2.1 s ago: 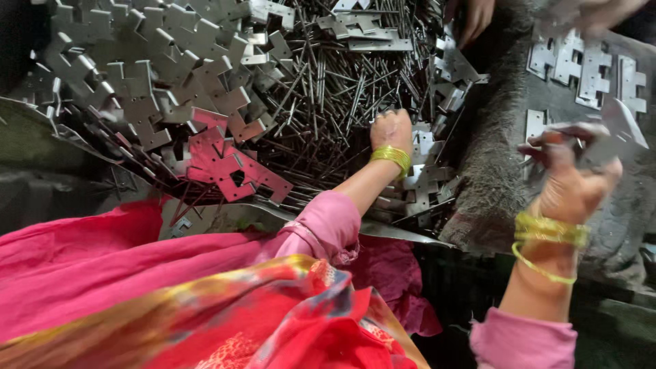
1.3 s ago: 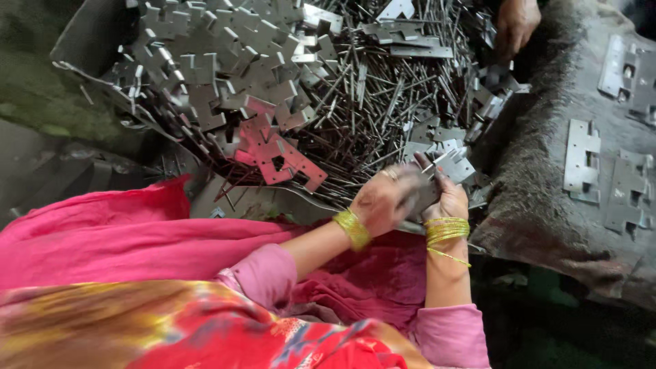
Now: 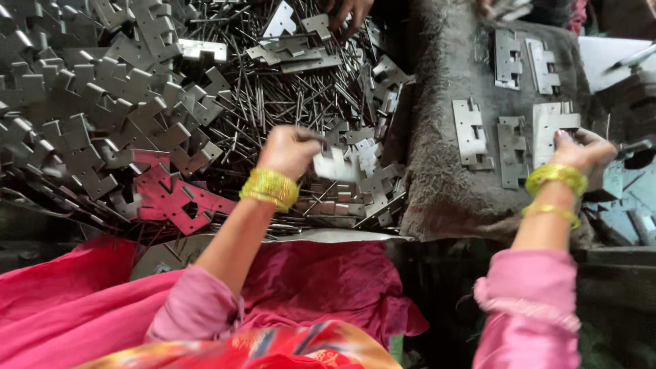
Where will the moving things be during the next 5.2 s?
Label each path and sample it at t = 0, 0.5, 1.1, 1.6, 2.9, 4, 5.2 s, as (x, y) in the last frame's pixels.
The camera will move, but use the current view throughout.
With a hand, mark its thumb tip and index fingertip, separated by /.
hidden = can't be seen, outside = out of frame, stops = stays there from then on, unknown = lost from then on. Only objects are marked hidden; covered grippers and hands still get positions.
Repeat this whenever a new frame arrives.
notched steel hinge leaf: (551, 129) (531, 143) (531, 143) hidden hidden hidden hidden
notched steel hinge leaf: (336, 166) (356, 167) (341, 164) (522, 149) (380, 172) (490, 146) (490, 146)
notched steel hinge leaf: hidden hidden hidden hidden hidden (327, 161) (443, 196)
thin steel hinge pin: hidden hidden hidden (480, 146) (379, 165) hidden hidden
left hand: (315, 145)/(321, 140) (339, 146)/(345, 148) (294, 142)/(295, 145) (396, 153)/(395, 151) (369, 188)/(357, 175) (328, 166)/(333, 139) (375, 148)/(376, 144)
right hand: (565, 140)/(595, 136) (368, 169)/(362, 158) (362, 156)/(363, 157) (490, 165)/(503, 159) (402, 163)/(386, 154) (421, 152)/(400, 147) (431, 199)/(433, 182)

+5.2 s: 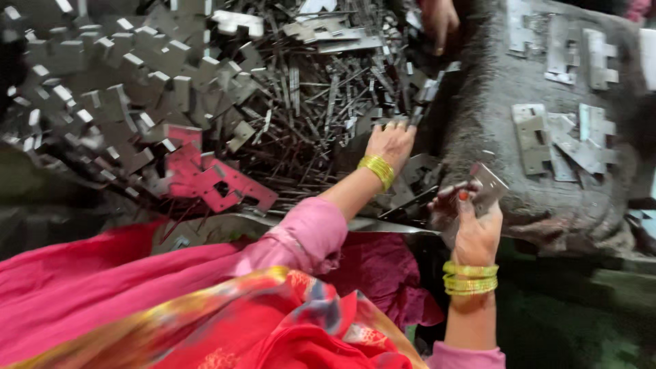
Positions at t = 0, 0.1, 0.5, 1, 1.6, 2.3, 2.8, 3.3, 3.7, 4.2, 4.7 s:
notched steel hinge leaf: (484, 191) (468, 228) (444, 227) (421, 211) (368, 200) (381, 173) (532, 117) (519, 129) hidden hidden hidden
notched steel hinge leaf: hidden hidden (396, 163) (421, 139) (381, 158) (382, 170) (535, 116) (522, 129) hidden hidden hidden
notched steel hinge leaf: hidden hidden hidden hidden hidden hidden (243, 99) (407, 144) (375, 174) (402, 169) hidden
thin steel hinge pin: hidden (472, 206) (446, 211) (424, 192) hidden hidden hidden hidden hidden hidden hidden
left hand: (406, 136)/(407, 131) (404, 134)/(404, 132) (385, 149)/(389, 147) (408, 137)/(407, 130) (380, 149)/(377, 126) (252, 119)/(253, 133) (257, 111)/(252, 106) (398, 128)/(400, 123) (376, 133)/(379, 132) (359, 137)/(357, 134) (340, 144)/(342, 141)
right hand: (464, 193)/(468, 176) (469, 207)/(465, 198) (448, 207)/(442, 199) (428, 192)/(422, 178) (378, 170)/(373, 160) (400, 179)/(406, 168) (511, 123)/(547, 110) (387, 156)/(387, 140) (373, 155)/(362, 149) (404, 158)/(419, 153) (387, 137)/(389, 132)

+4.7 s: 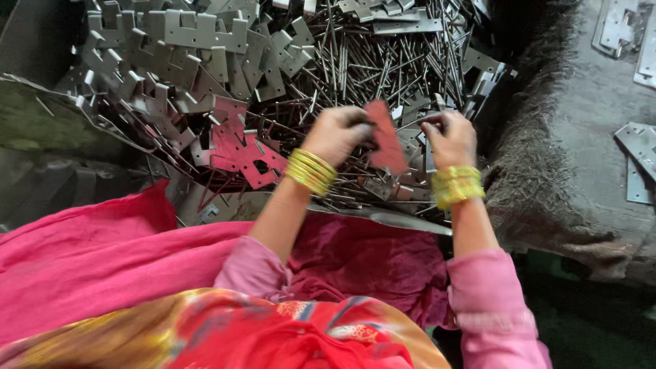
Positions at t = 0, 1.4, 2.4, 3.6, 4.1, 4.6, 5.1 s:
notched steel hinge leaf: hidden (474, 203) (408, 186) (588, 132) stops
notched steel hinge leaf: (384, 135) (301, 130) (301, 130) (329, 87) (334, 93) (404, 140) (402, 158)
notched steel hinge leaf: hidden hidden hidden hidden (408, 73) (426, 161) (407, 154)
left hand: (374, 131)/(376, 128) (425, 139)/(424, 135) (381, 157)/(380, 129) (319, 105)/(306, 82) (335, 110)/(335, 95) (406, 116)/(409, 114) (398, 160)/(386, 137)
right hand: (422, 129)/(424, 123) (461, 186)/(459, 175) (432, 192)/(434, 181) (389, 144)/(409, 138) (404, 89)/(418, 84) (439, 138)/(426, 132) (422, 137)/(412, 126)

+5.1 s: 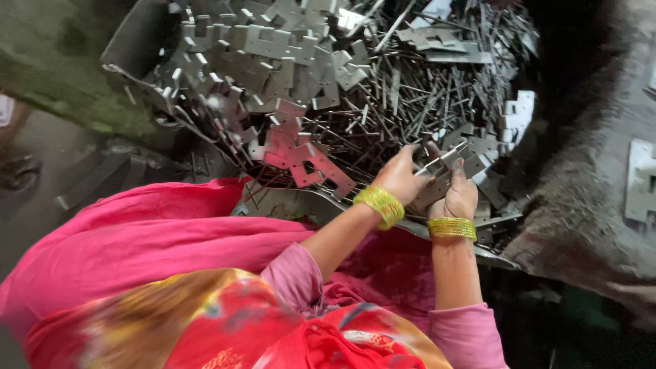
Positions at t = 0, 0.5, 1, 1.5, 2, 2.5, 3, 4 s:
notched steel hinge leaf: (436, 176) (408, 167) (548, 170) (623, 170) stops
notched steel hinge leaf: (443, 172) (413, 167) (552, 170) (626, 171) stops
notched steel hinge leaf: hidden hidden hidden (468, 153) (442, 98) (515, 224) (480, 225) (484, 197)
notched steel hinge leaf: hidden hidden hidden hidden hidden hidden (478, 149) (497, 183)
left hand: (432, 178)/(421, 155) (394, 118)/(391, 108) (376, 86)/(374, 86) (439, 138)/(440, 123) (393, 123)/(390, 120) (465, 170)/(468, 165) (462, 167)/(463, 160) (503, 161)/(504, 153)
right hand: (458, 158)/(448, 147) (422, 177)/(429, 173) (541, 194)/(556, 199) (530, 154)/(526, 152) (435, 106)/(448, 105) (531, 212)/(525, 201) (484, 215)/(483, 202) (512, 191)/(483, 171)

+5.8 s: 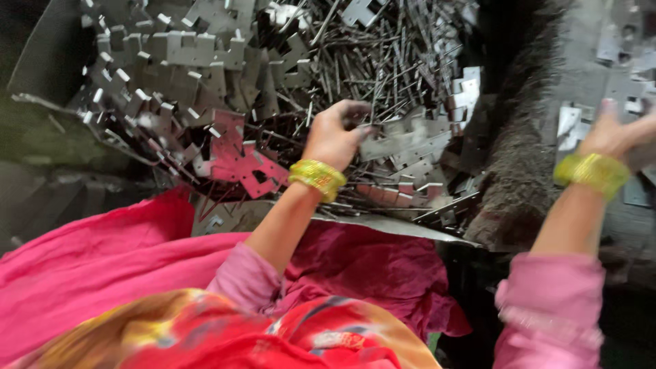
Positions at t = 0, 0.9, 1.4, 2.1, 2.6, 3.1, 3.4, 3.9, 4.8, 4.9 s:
notched steel hinge leaf: (395, 141) (394, 117) (472, 195) (417, 184) (410, 153) (391, 178) (449, 175) (584, 75) (592, 81) (592, 81)
notched steel hinge leaf: hidden hidden hidden hidden hidden hidden hidden (366, 120) (414, 113) (478, 125)
left hand: (372, 131)/(371, 107) (357, 117)/(353, 109) (400, 140)/(399, 142) (428, 153)/(436, 149) (397, 171)/(392, 163) (292, 70)/(285, 63) (259, 42)/(264, 40) (347, 120)/(353, 102) (363, 129)/(362, 122) (390, 133)/(390, 131)
right hand: (638, 115)/(651, 114) (392, 134)/(393, 129) (482, 179)/(473, 168) (441, 155)/(420, 143) (427, 145)/(421, 139) (403, 187)/(406, 176) (455, 191)/(465, 178) (581, 88)/(623, 97) (407, 121)/(413, 122) (455, 118)/(465, 118)

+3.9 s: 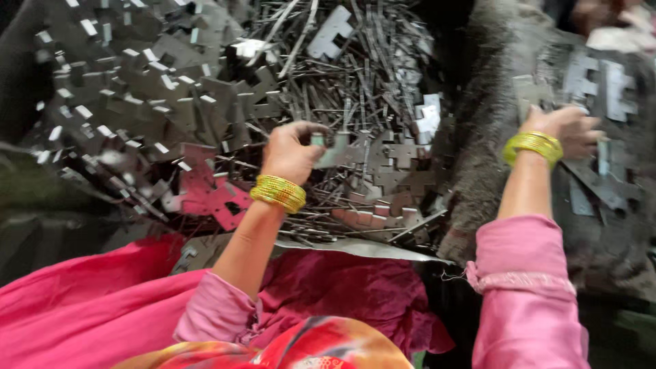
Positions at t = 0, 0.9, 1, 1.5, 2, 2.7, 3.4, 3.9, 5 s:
notched steel hinge leaf: (338, 150) (385, 138) (444, 149) (418, 214) (405, 213) (351, 205) (558, 206) hidden hidden
notched steel hinge leaf: hidden hidden hidden (410, 155) (403, 203) (348, 203) (558, 204) hidden hidden
left hand: (320, 150)/(324, 133) (336, 157)/(335, 150) (363, 159)/(363, 157) (400, 149)/(391, 145) (417, 175)/(421, 166) (327, 168)/(331, 164) (240, 111)/(219, 92) (225, 160)/(186, 133) (311, 107)/(309, 103)
right hand: (532, 111)/(568, 118) (379, 145)/(384, 146) (422, 143)/(432, 143) (417, 203)/(412, 190) (423, 189)/(397, 173) (360, 208)/(360, 197) (553, 214)/(583, 219) (497, 182)/(517, 175) (344, 209)/(351, 188)

